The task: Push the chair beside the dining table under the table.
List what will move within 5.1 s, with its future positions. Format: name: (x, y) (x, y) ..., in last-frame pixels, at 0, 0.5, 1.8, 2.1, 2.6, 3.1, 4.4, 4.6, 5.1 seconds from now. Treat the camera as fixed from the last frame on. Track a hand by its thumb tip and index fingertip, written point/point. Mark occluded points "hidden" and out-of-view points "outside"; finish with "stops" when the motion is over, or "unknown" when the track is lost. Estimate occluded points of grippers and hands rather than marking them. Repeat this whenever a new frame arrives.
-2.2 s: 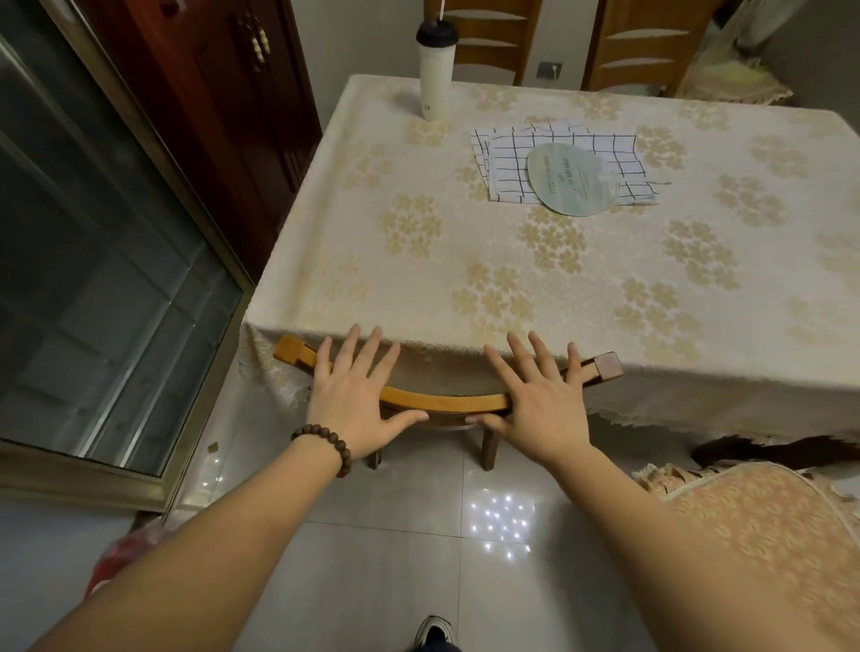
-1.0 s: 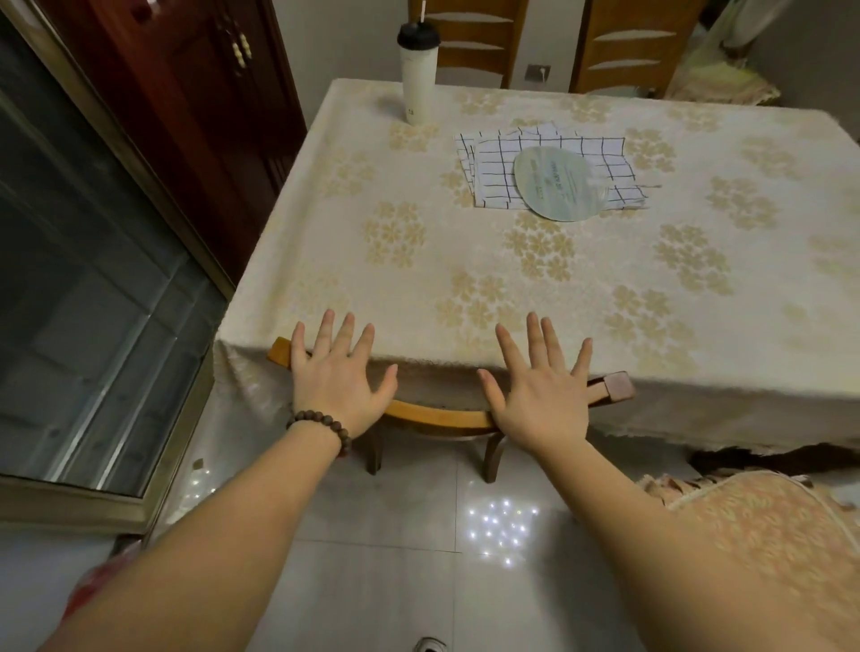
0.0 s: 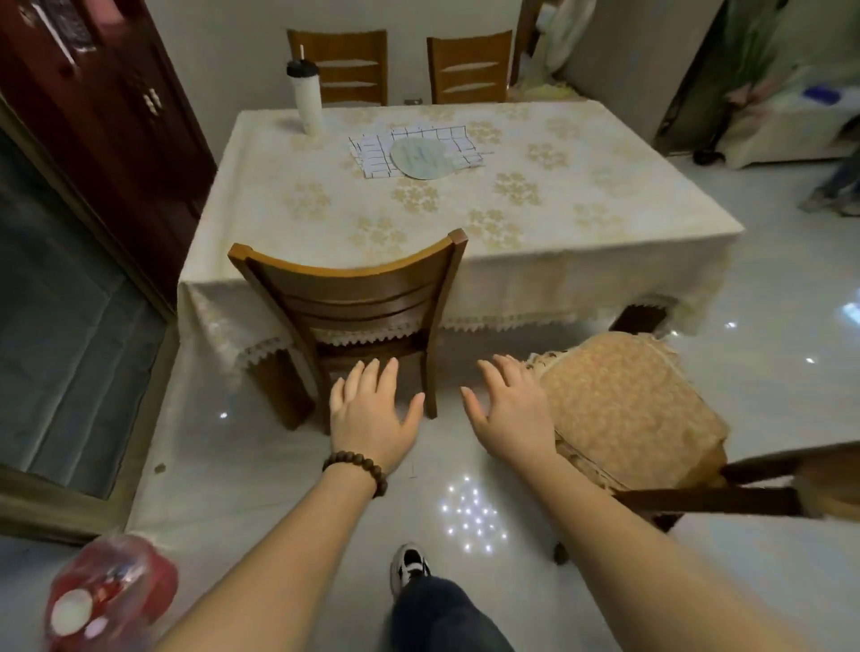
wooden slat-back chair with cushion: (672, 450) (672, 450) (672, 450) (628, 460) (633, 462) (608, 429) (561, 329) (565, 324) (570, 318)
left hand: (418, 391)/(391, 356) (718, 567)/(675, 501) outside outside/(836, 466) outside/(842, 504) (819, 439)/(769, 439) (616, 258)/(586, 256) (618, 256)/(588, 243) (625, 231)/(584, 208)
right hand: (466, 387)/(481, 362) (781, 603)/(799, 577) outside outside outside outside/(856, 403) (664, 250)/(657, 247) (659, 251)/(642, 224) (657, 211)/(650, 199)

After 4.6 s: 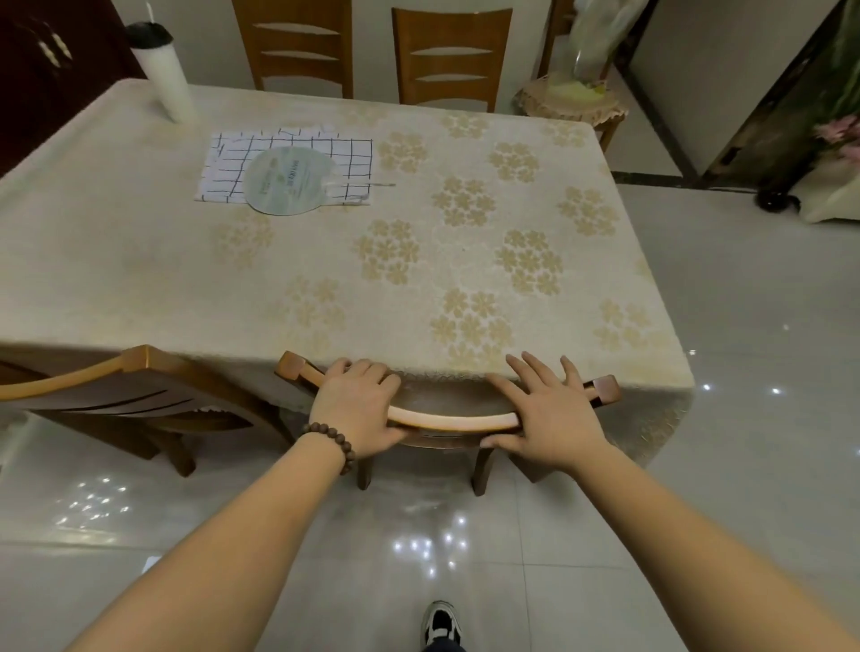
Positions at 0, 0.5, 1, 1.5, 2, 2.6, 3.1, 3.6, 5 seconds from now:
left hand: (414, 428)/(394, 385) (417, 400)/(392, 332) (422, 378)/(396, 330) (480, 473)/(445, 404) (655, 608)/(612, 516) outside outside/(829, 319) (789, 201)/(755, 180) (614, 31)/(593, 30)
right hand: (481, 437)/(487, 373) (479, 377)/(502, 338) (498, 369)/(519, 341) (556, 466)/(582, 428) (750, 650)/(787, 611) outside outside (833, 209)/(833, 196) (630, 32)/(621, 26)

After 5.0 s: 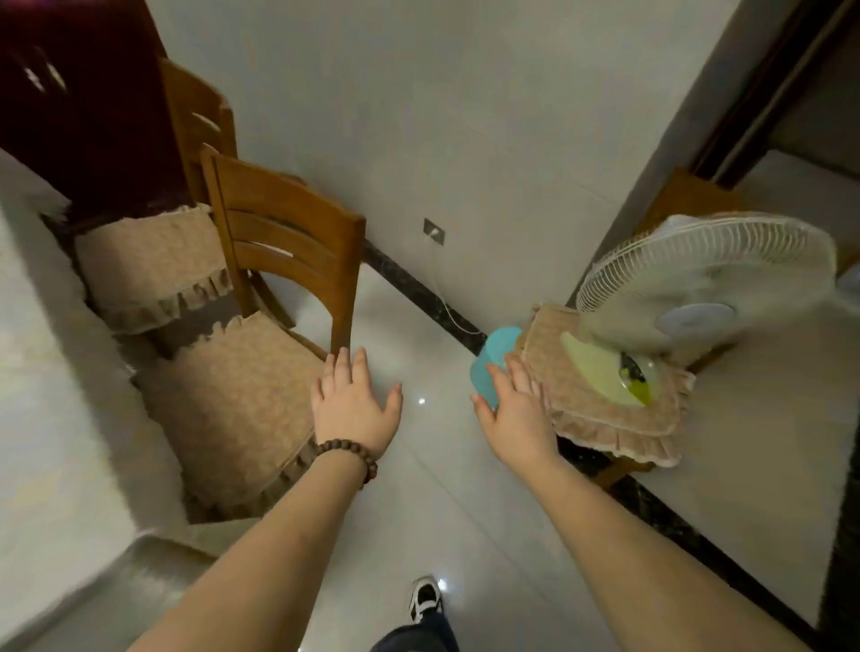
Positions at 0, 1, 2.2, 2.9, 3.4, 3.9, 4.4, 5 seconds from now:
wooden slat-back chair with cushion: (262, 343) (262, 343) (282, 315) (277, 316) (248, 339) (176, 366) (151, 356) (148, 340)
left hand: (398, 374)/(359, 343) (354, 170)/(304, 150) (323, 211)/(326, 227) (319, 228)/(311, 250) (276, 268)/(269, 296) (167, 309)/(154, 340) (119, 295)/(24, 343) (97, 283)/(62, 342)
right hand: (477, 390)/(490, 360) (378, 169)/(370, 154) (301, 181)/(273, 199) (281, 202)/(276, 204) (231, 229)/(231, 232) (128, 266)/(130, 268) (85, 258)/(32, 275) (73, 262)/(22, 276)

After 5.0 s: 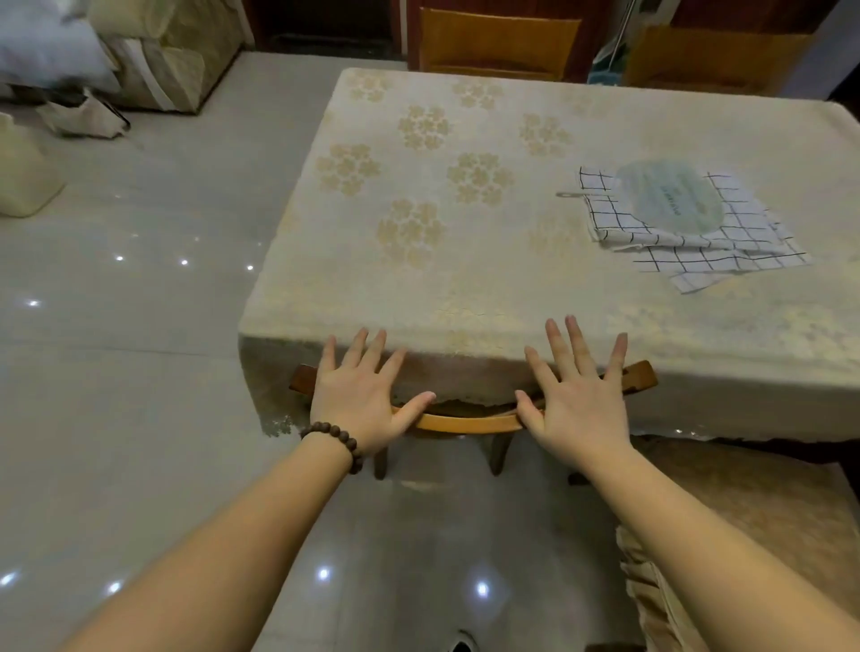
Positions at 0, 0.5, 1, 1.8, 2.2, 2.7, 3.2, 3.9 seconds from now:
wooden slat-back chair with cushion: (454, 428) (452, 406) stops
wooden slat-back chair with cushion: (759, 538) (759, 538) (759, 538) (759, 538) (759, 538) (759, 538) (759, 538) (709, 590)
left hand: (431, 388)/(403, 342) (392, 359)/(371, 316) (384, 354)/(360, 300) outside/(725, 570) outside outside outside outside
right hand: (517, 388)/(527, 344) (483, 375)/(486, 327) (481, 370)/(501, 326) outside outside outside outside outside

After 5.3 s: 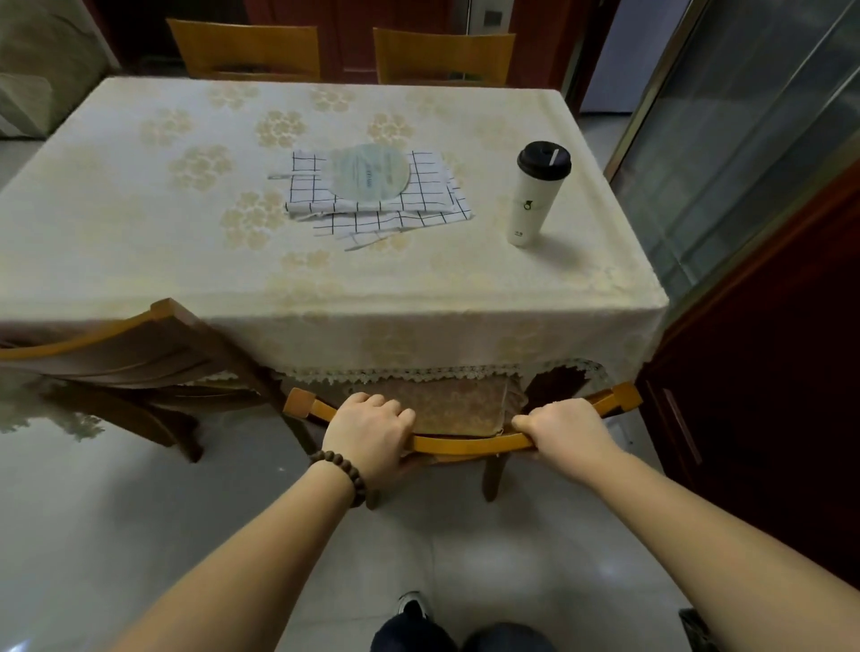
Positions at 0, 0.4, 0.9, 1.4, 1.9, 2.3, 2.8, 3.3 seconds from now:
wooden slat-back chair with cushion: (450, 430) (476, 426) (480, 394) (479, 389) (486, 361) (475, 356) (491, 351) (491, 351)
left hand: (433, 452)/(401, 431) (441, 427)/(440, 404) (447, 373)/(430, 358) (467, 371)/(428, 353) (477, 329)/(442, 306) (436, 301)/(408, 262) (428, 298)/(385, 286) (422, 288)/(387, 264)
right hand: (509, 443)/(520, 432) (550, 425)/(549, 411) (539, 379)/(549, 372) (523, 344)/(534, 331) (537, 311)/(540, 293) (532, 307)/(538, 279) (568, 318)/(565, 280) (559, 291)/(572, 259)

